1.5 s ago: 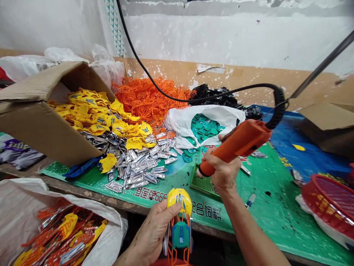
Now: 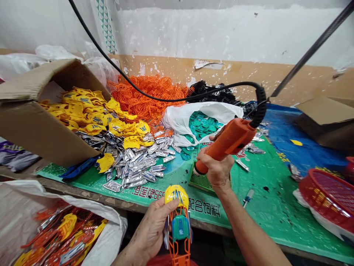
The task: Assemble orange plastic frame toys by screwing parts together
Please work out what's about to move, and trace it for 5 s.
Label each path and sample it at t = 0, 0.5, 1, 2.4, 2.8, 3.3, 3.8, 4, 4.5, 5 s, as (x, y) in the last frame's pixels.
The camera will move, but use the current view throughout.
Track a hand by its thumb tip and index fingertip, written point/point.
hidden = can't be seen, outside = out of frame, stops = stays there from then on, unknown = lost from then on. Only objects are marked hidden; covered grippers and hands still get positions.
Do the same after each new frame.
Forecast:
orange electric screwdriver: (227, 144) (264, 151) (255, 163) (255, 140) (232, 145) (230, 145) (229, 146) (252, 141) (257, 165) (252, 163)
orange frame toy car with yellow and teal parts: (179, 224) (179, 222) (177, 222) (178, 231) (179, 235) (182, 235) (179, 228) stops
left hand: (182, 200)/(183, 204) (180, 195)/(180, 200) (178, 195)/(179, 200) (184, 204)/(187, 208) (189, 212)/(191, 218) (184, 209)/(190, 215) (180, 203)/(184, 203) (180, 200)/(184, 204) stops
right hand: (200, 152)/(204, 151) (217, 161)/(226, 138) (203, 177)/(216, 145) (215, 154)/(222, 148) (203, 155)/(206, 154) (201, 155)/(204, 155) (202, 154)/(205, 153) (213, 152)/(221, 141) (208, 182)/(220, 150) (200, 180)/(210, 152)

